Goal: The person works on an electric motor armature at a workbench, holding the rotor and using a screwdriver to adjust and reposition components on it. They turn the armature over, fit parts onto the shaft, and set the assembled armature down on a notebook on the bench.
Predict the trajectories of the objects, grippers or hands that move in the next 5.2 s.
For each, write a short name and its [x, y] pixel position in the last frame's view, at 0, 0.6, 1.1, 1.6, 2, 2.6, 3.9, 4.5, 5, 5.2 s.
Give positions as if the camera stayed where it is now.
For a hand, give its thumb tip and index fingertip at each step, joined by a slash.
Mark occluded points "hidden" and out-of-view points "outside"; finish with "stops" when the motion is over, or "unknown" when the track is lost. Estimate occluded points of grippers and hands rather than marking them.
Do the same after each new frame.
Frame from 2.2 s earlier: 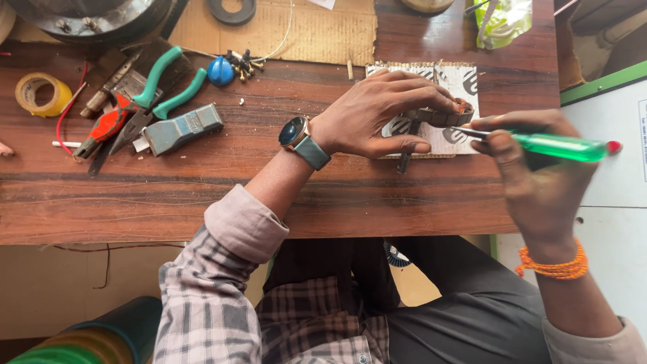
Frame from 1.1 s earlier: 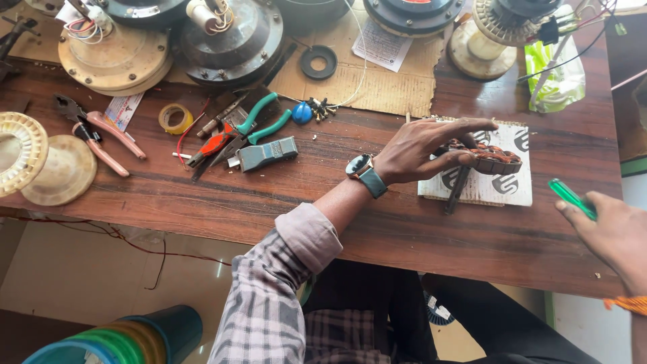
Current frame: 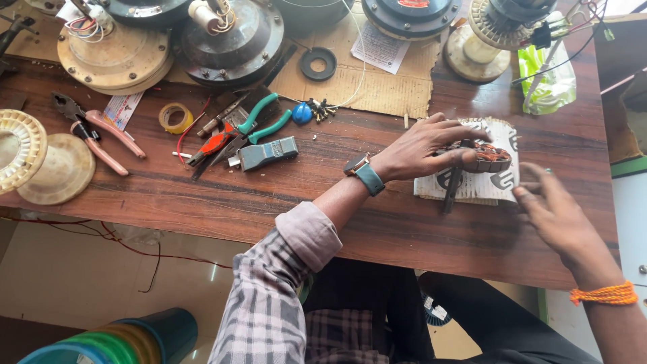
motor armature with copper windings and shaft: [473, 158] [491, 167] [478, 174] [477, 176] [473, 172] [479, 179] [476, 177] [475, 172] [469, 141] [465, 129]
white printed cardboard pad: [468, 162] [457, 172] stops
left hand: [474, 166]/[490, 136] [482, 187]/[504, 118] [456, 207]/[498, 155] [459, 194]/[496, 167] [469, 195]/[495, 159] [472, 192]/[488, 155] [455, 181]/[488, 158] [457, 181]/[478, 157] [461, 150]/[463, 125] [455, 141]/[454, 112]
right hand: [519, 189]/[528, 165] [490, 207]/[512, 173] [572, 185]/[573, 183] [575, 194]/[572, 197] [594, 199]/[591, 197] [598, 206]/[591, 205] [538, 207]/[527, 185] [545, 244]/[538, 215] [561, 233]/[555, 218] [569, 229]/[561, 218]

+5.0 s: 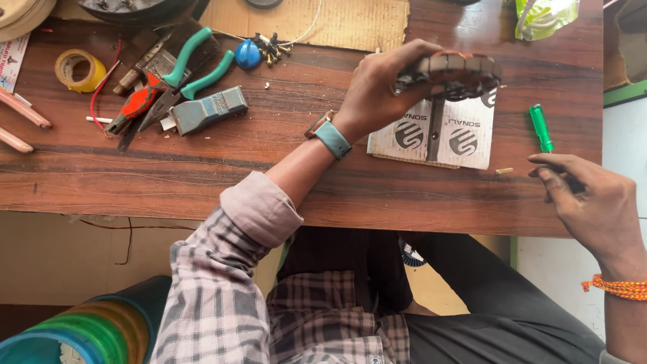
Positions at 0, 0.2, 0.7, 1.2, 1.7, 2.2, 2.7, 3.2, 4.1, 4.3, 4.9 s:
motor armature with copper windings and shaft: [450, 75] [445, 60] [450, 67] [454, 68] [460, 90] [467, 100] [447, 101] stops
left hand: [440, 87]/[442, 54] [433, 75]/[432, 38] [440, 81]/[444, 40] [445, 80]/[446, 43] [455, 101]/[462, 66] [458, 115]/[473, 79] [430, 119]/[448, 71] [357, 17]/[383, 37] [372, 56]/[368, 67] [369, 62]/[370, 70] [335, 50]/[353, 64]
right hand: [543, 173]/[538, 158] [551, 168]/[544, 157] [540, 171]/[533, 158] [538, 169]/[530, 156] [535, 166]/[526, 156] [549, 159]/[540, 150] [522, 182]/[517, 166] [523, 175]/[519, 158] outside unknown

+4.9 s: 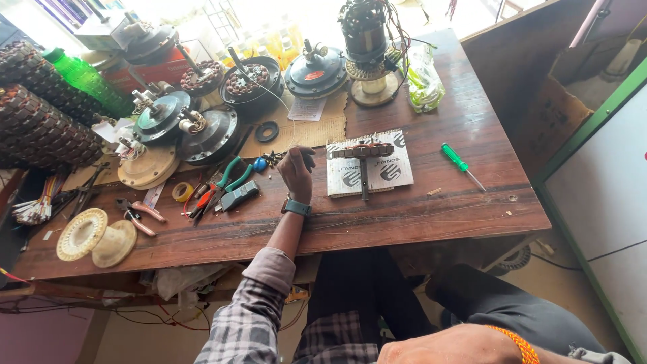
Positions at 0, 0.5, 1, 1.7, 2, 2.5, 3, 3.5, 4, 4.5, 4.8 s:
motor armature with copper windings and shaft: [362, 151] [362, 151] [362, 151] [364, 139] [356, 126] [356, 127] [349, 125] [359, 128] [353, 126] [342, 127] [343, 130]
left hand: [292, 145]/[314, 152] [314, 149]/[324, 154] [332, 135]/[334, 133] [361, 151]/[343, 109] [356, 136]/[352, 118] [353, 135]/[351, 124] [353, 134]/[350, 123] [362, 141]/[356, 122] [359, 138]/[353, 120] [341, 122]/[348, 115] [344, 128]/[355, 124]

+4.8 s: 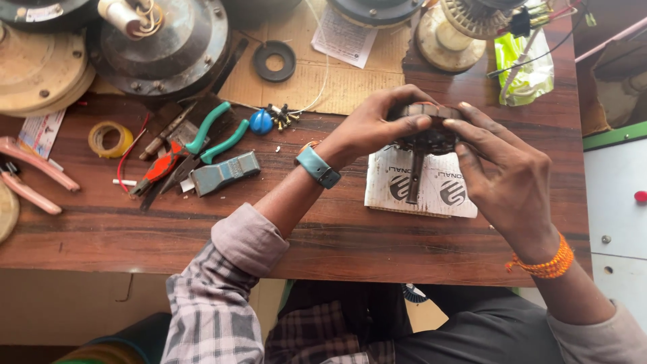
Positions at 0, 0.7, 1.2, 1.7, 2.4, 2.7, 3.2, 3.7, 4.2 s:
motor armature with copper windings and shaft: [425, 124] [437, 181] [436, 182] [435, 175] [437, 177] [428, 177] [435, 180] [440, 175] [440, 177]
left hand: [428, 123]/[432, 111] [437, 201]/[437, 174] [433, 206]/[439, 168] [431, 194]/[438, 158] [442, 188]/[436, 167] [438, 178]/[435, 162] [441, 180]/[431, 164] [452, 174]/[438, 154] [427, 178]/[419, 150]
right hand: [459, 146]/[450, 118] [475, 186]/[468, 166] [475, 190]/[466, 169] [463, 179]/[458, 158] [459, 197]/[453, 162] [456, 201]/[451, 164] [455, 198]/[453, 166] [457, 195]/[455, 161] [464, 217]/[475, 168]

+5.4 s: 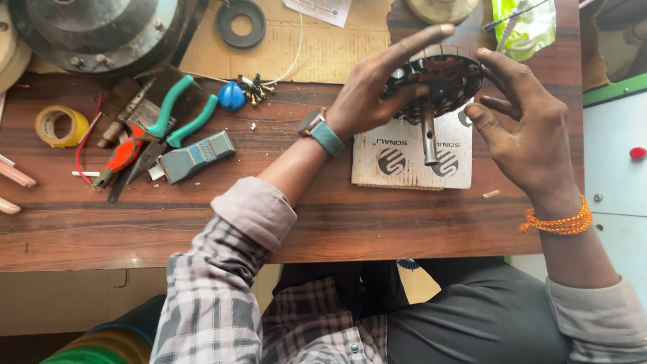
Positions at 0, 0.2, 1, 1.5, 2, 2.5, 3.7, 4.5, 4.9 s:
motor armature with copper windings and shaft: [433, 83] [431, 79] [436, 94] [437, 90] [437, 91] [430, 91] [439, 98] [435, 145] [437, 146]
green-handled screwdriver: hidden hidden [604, 95] [528, 52] [512, 79] [489, 90] [515, 101] [494, 142] [494, 142]
left hand: [423, 92]/[431, 32] [427, 92]/[418, 3] [435, 104]/[448, 61] [437, 103]/[450, 60] [438, 103]/[450, 59] [444, 101]/[454, 57] [438, 104]/[442, 24] [429, 167]/[457, 85] [440, 177]/[464, 145]
right hand: [465, 106]/[483, 50] [478, 102]/[498, 43] [609, 105]/[632, 73] [510, 70]/[606, 19] [482, 87]/[572, 38] [460, 88]/[530, 55] [504, 112]/[520, 101] [517, 140]/[512, 136] [479, 155]/[479, 148]

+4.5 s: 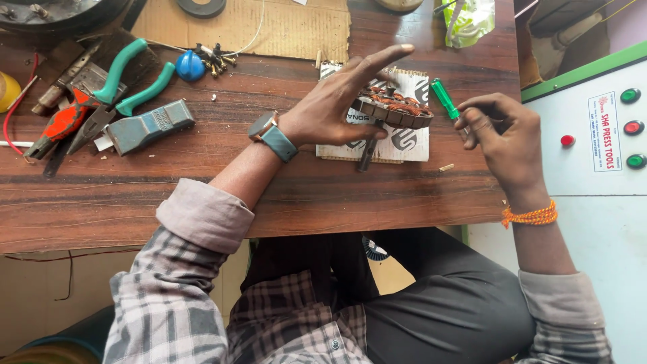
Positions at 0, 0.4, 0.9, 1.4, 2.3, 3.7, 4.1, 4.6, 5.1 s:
motor armature with copper windings and shaft: [392, 109] [394, 113] [394, 114] [390, 111] [389, 109] [379, 86] [386, 67] [392, 67] [401, 80]
left hand: [388, 135]/[409, 44] [398, 141]/[418, 109] [387, 126]/[410, 106] [382, 119]/[403, 104] [384, 132]/[405, 98] [378, 107]/[401, 78] [384, 80]/[385, 34] [390, 80]/[392, 36] [401, 91]/[406, 56]
right hand: [466, 110]/[461, 107] [433, 122]/[433, 116] [418, 146]/[413, 134] [402, 165]/[396, 152] [441, 128]/[432, 125] [445, 114]/[442, 122] [442, 122]/[437, 125] [450, 109]/[442, 120] [417, 110]/[420, 101]

